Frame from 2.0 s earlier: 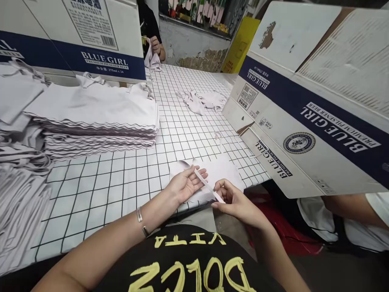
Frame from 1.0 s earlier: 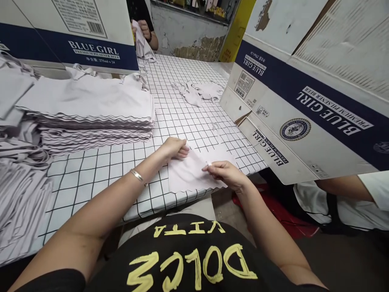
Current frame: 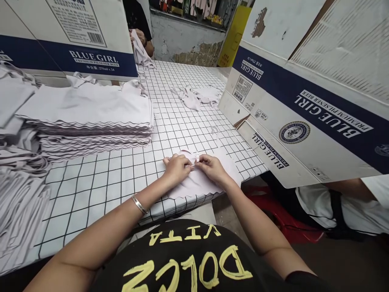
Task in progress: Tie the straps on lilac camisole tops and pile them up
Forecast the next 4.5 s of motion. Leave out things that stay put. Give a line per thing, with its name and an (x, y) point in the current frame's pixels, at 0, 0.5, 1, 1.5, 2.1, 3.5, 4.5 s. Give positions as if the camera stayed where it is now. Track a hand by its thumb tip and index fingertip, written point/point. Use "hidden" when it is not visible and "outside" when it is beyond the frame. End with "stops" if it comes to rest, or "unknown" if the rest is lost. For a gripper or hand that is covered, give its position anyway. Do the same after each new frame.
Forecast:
lilac camisole top: (201, 177) (200, 178) (198, 170) (203, 168) (201, 169) (202, 175) (203, 175)
left hand: (194, 167)/(192, 169) (194, 166)/(191, 169) (191, 197)/(195, 181) (220, 202)/(227, 185) (226, 185)/(229, 182) (216, 165)/(212, 167) (214, 164)/(212, 167)
right hand: (197, 164)/(197, 164) (193, 164)/(194, 163) (181, 134)/(184, 135) (220, 125)/(226, 127) (226, 118)/(229, 119) (218, 161)/(224, 157) (220, 162)/(225, 160)

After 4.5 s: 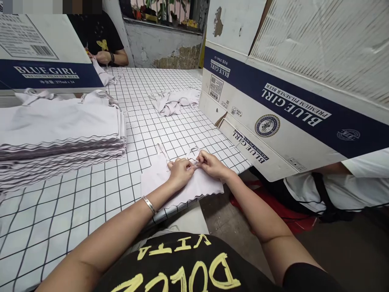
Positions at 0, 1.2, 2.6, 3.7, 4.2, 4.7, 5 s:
lilac camisole top: (182, 180) (182, 176) (63, 224) hidden hidden hidden hidden
lilac camisole top: hidden hidden hidden hidden (165, 96) (183, 136) (189, 144)
left hand: (194, 167)/(192, 170) (197, 200)/(201, 184) outside unknown
right hand: (198, 165)/(203, 161) (194, 135)/(198, 133) unknown

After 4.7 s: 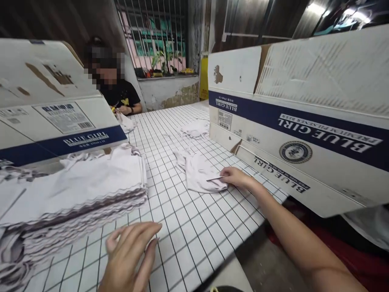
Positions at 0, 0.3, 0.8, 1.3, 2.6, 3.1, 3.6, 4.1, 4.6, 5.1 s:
lilac camisole top: (202, 173) (212, 184) (243, 194) (209, 205) (208, 206) (199, 174) (192, 191) (194, 241) (193, 242) (195, 247)
left hand: (156, 245)/(168, 229) (188, 191)/(196, 186) (215, 191)/(216, 180) (180, 197)/(179, 197) (183, 199)/(187, 196) (156, 139)/(155, 147) (137, 222)/(138, 216) (143, 290)/(152, 276) outside/(152, 280) (159, 221)/(174, 222)
right hand: (219, 179)/(221, 176) (223, 202)/(226, 197) (270, 182)/(264, 177) (240, 176)/(242, 173) (267, 250)/(261, 248) (231, 169)/(233, 161) (240, 193)/(248, 189) (216, 171)/(220, 168) (175, 161)/(171, 158) (171, 204)/(171, 199)

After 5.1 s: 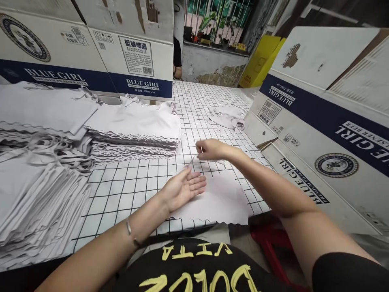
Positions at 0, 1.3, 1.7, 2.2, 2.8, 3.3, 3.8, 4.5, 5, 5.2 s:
lilac camisole top: (214, 197) (201, 194) (196, 194) (195, 190) stops
left hand: (192, 169)/(202, 175) (192, 161)/(195, 159) (191, 159)/(191, 156) (189, 165)/(184, 169) (184, 178)/(181, 175) (182, 178)/(180, 176) (185, 175)/(183, 177) (185, 175)/(182, 178) (187, 216)/(189, 192) (187, 217)/(188, 194)
right hand: (201, 162)/(201, 159) (191, 182)/(195, 174) (191, 182)/(195, 177) (211, 181)/(209, 185) (198, 171)/(202, 167) (190, 171)/(195, 163) (183, 170)/(190, 165) (183, 174)/(189, 170) (185, 145)/(184, 145) (178, 142)/(182, 142)

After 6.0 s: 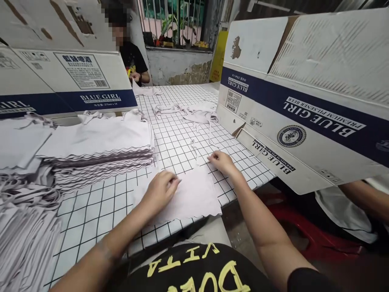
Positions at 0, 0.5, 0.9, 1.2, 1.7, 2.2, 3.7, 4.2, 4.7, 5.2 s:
lilac camisole top: (185, 195) (187, 195) (192, 197) (190, 203) (184, 199) (179, 203) (180, 199) (175, 202) (182, 211) (79, 74)
left hand: (177, 178)/(176, 182) (200, 135)/(200, 136) (214, 137)/(214, 136) (207, 152)/(216, 153) (191, 189)/(187, 186) (191, 186)/(188, 189) (176, 186)/(170, 176) unknown
right hand: (208, 162)/(212, 165) (190, 198)/(194, 195) (209, 170)/(206, 172) (215, 161)/(212, 163) (206, 172)/(208, 172) (189, 179)/(192, 179) (197, 155)/(204, 152) (216, 193)/(221, 194) (224, 177)/(225, 173) (145, 75)/(145, 72)

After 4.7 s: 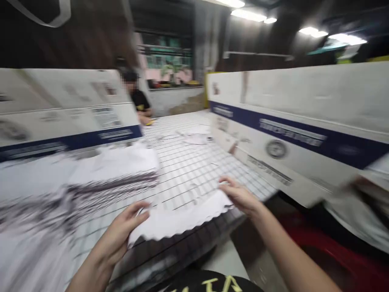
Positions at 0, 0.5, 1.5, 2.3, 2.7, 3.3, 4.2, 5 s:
lilac camisole top: (181, 217) (106, 122) (109, 165) stops
lilac camisole top: (196, 136) (195, 136) (194, 135) (194, 181) (199, 178) (191, 173) (203, 178) (201, 162)
left hand: (151, 213)/(149, 207) (72, 127)/(74, 121) (134, 164)/(137, 152) (181, 170)/(186, 160) (180, 160)/(181, 164) (179, 154)/(187, 156) (182, 183)/(186, 179) (185, 150)/(187, 151)
right hand: (216, 187)/(217, 184) (147, 115)/(147, 113) (189, 145)/(189, 144) (193, 195)/(190, 194) (226, 182)/(227, 183) (199, 168)/(200, 167) (216, 156)/(214, 156) (208, 139)/(207, 142)

